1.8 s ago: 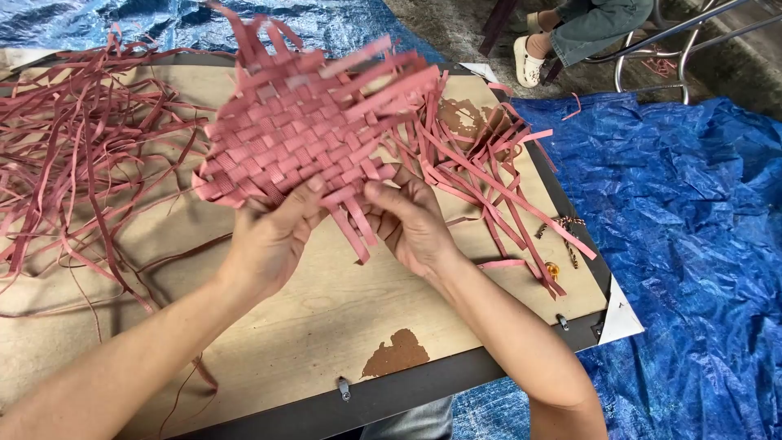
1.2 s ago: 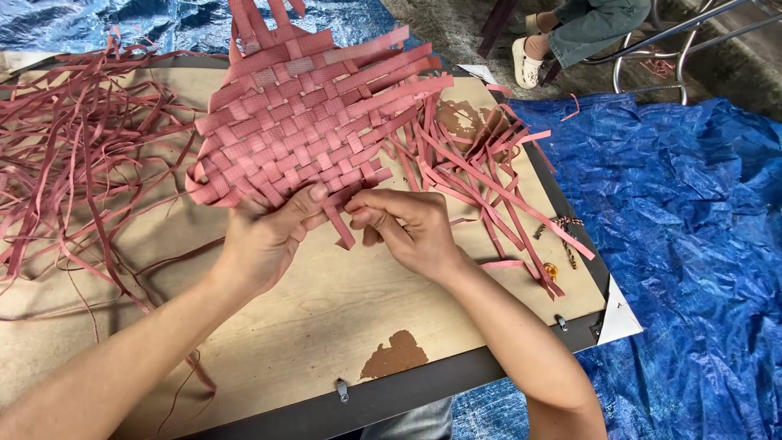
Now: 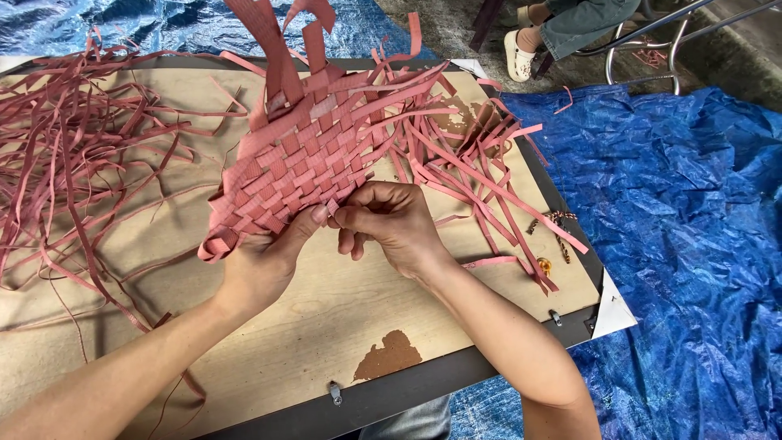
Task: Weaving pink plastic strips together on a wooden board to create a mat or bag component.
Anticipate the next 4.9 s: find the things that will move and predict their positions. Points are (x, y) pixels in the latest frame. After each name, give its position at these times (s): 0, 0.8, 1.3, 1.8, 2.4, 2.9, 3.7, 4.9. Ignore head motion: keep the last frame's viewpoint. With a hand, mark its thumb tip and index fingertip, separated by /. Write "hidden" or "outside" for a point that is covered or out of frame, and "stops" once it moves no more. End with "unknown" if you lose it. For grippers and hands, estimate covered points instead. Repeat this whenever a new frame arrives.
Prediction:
pink woven strip piece: (297, 156) (296, 166) (259, 133) (263, 146) (273, 150) (268, 132) (274, 126) (327, 105)
left hand: (333, 206)/(335, 186) (334, 212)/(337, 192) (307, 189)/(306, 170) (313, 192)/(318, 185) (332, 206)/(331, 201) (310, 185)/(307, 161) (289, 170)/(312, 146) (317, 184)/(317, 166)
right hand: (336, 215)/(345, 217) (341, 195)/(342, 210) (338, 200)/(355, 199) (332, 204)/(354, 205) (330, 197)/(352, 201) (334, 190)/(335, 176) (327, 209)/(321, 197) (360, 182)/(365, 178)

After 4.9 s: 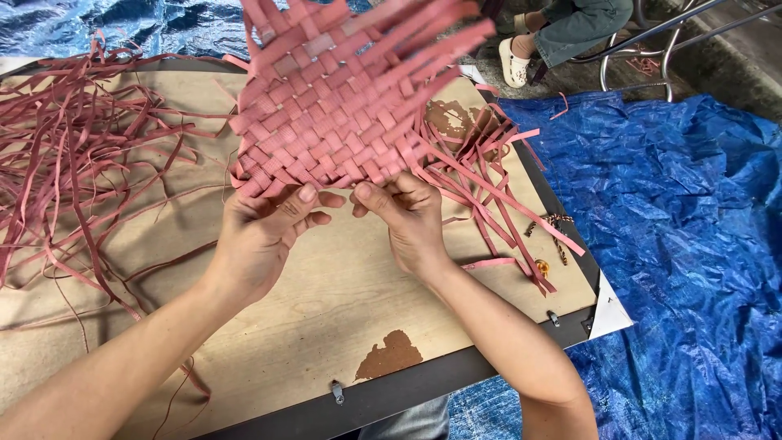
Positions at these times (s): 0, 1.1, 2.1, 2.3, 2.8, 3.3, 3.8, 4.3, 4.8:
pink woven strip piece: (324, 110) (269, 139) (279, 134) (281, 139) (257, 133) (277, 133) (319, 122) (298, 151) (292, 140)
left hand: (313, 188)/(314, 170) (286, 163)/(293, 149) (309, 169)/(303, 147) (313, 178)/(302, 145) (294, 165)/(287, 139) (289, 166)/(281, 150) (311, 183)/(324, 169) (353, 236)/(347, 208) (301, 181)/(302, 163)
right hand: (356, 186)/(361, 182) (348, 201)/(326, 193) (335, 217)/(333, 211) (337, 203)/(338, 212) (336, 221)/(328, 224) (333, 219)/(337, 202) (374, 187)/(378, 183) (349, 206)/(349, 208) (328, 233)/(322, 226)

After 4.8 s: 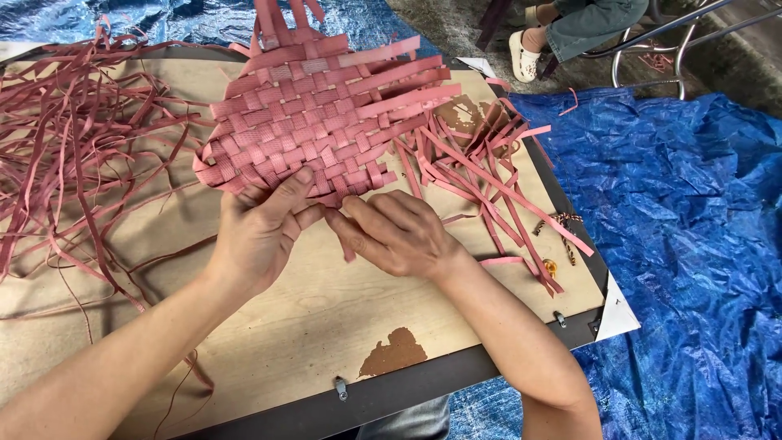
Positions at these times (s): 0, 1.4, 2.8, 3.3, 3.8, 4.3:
pink woven strip piece: (302, 128) (310, 131) (320, 161) (313, 151) (321, 162) (314, 142)
left hand: (310, 171)/(311, 153) (321, 187)/(319, 180) (324, 197)/(315, 184) (320, 200)/(310, 188) (325, 210)/(319, 202) (318, 189)/(310, 177)
right hand: (337, 225)/(331, 218) (362, 187)/(353, 201) (339, 200)/(345, 228) (342, 197)/(344, 214) (338, 200)/(339, 217) (332, 203)/(332, 207)

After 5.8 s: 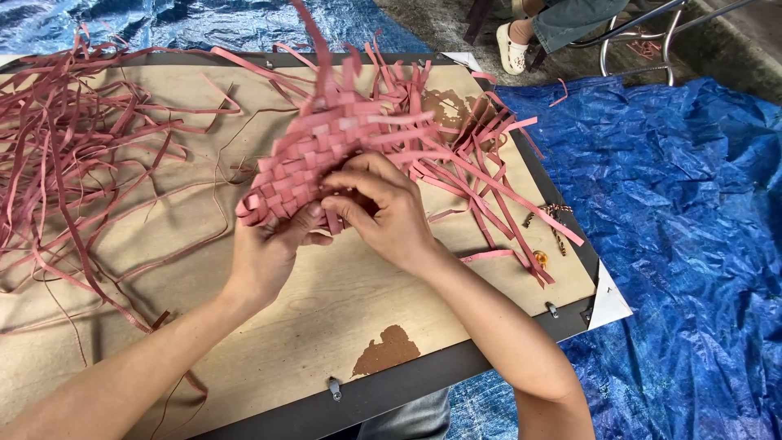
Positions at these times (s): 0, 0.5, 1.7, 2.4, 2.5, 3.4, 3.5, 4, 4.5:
pink woven strip piece: (312, 159) (319, 172) (324, 183) (314, 174) stops
left hand: (322, 196)/(325, 185) (337, 217)/(344, 210) (336, 220)/(325, 228) (327, 211)/(315, 216) (324, 213)/(314, 219) (336, 216)/(331, 218) (340, 213)/(334, 214) (336, 215)/(330, 206) (323, 219)/(317, 209)
right hand: (323, 195)/(327, 184) (342, 184)/(343, 186) (333, 197)/(339, 180) (326, 205)/(324, 204) (326, 209)/(327, 202) (331, 203)/(329, 195) (329, 204)/(328, 193) (330, 200)/(335, 191) (331, 210)/(334, 212)

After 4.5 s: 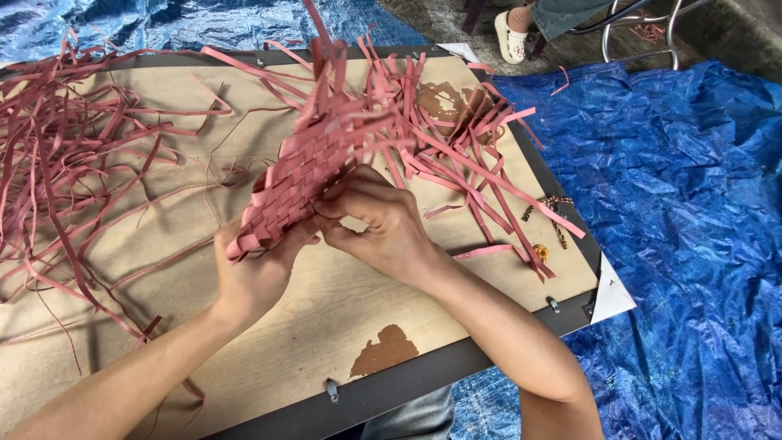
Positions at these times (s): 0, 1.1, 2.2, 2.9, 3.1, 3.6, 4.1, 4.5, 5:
pink woven strip piece: (303, 174) (311, 172) (307, 179) (307, 176) (313, 176) (301, 180) (284, 177) (295, 168) (294, 171)
left hand: (311, 220)/(305, 210) (316, 215)/(312, 229) (335, 216)/(325, 202) (308, 216)/(294, 248) (321, 207)/(323, 207) (308, 206)/(286, 241) (296, 195)/(280, 241) (294, 203)/(269, 240) (317, 204)/(315, 203)
right hand: (316, 212)/(319, 214) (317, 207)/(310, 216) (319, 194)/(345, 177) (325, 197)/(369, 142) (321, 208)/(370, 148) (312, 204)/(363, 162) (313, 205)/(355, 172) (323, 198)/(366, 163) (317, 201)/(363, 162)

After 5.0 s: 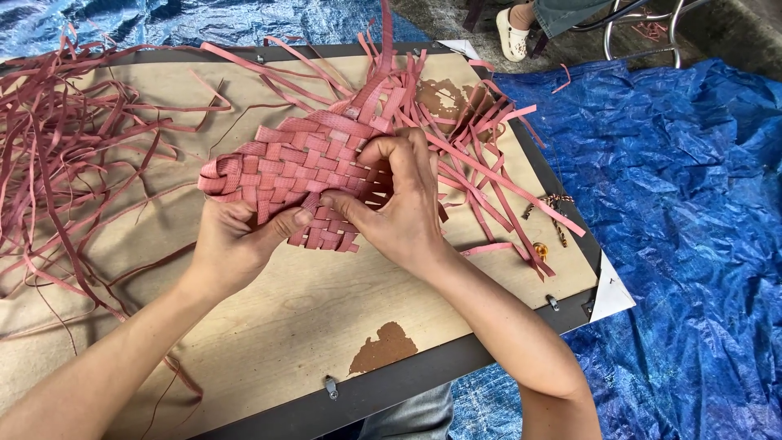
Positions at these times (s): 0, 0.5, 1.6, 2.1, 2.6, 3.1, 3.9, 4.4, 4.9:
pink woven strip piece: (299, 167) (307, 175) (292, 181) (299, 176) (286, 175) (279, 173) (282, 175) (287, 171) (278, 166)
left hand: (322, 200)/(320, 199) (323, 211)/(310, 184) (330, 205)/(322, 196) (329, 210)/(318, 192) (317, 196)/(313, 187) (308, 196)/(303, 189) (306, 201)/(300, 200) (306, 208)/(297, 223) (294, 198)/(292, 200)
right hand: (322, 197)/(368, 158) (325, 203)/(370, 166) (324, 203)/(355, 175) (329, 199)/(365, 171) (324, 202)/(352, 169) (320, 200)/(350, 172) (315, 205)/(347, 176) (323, 204)/(355, 170) (315, 205)/(346, 179)

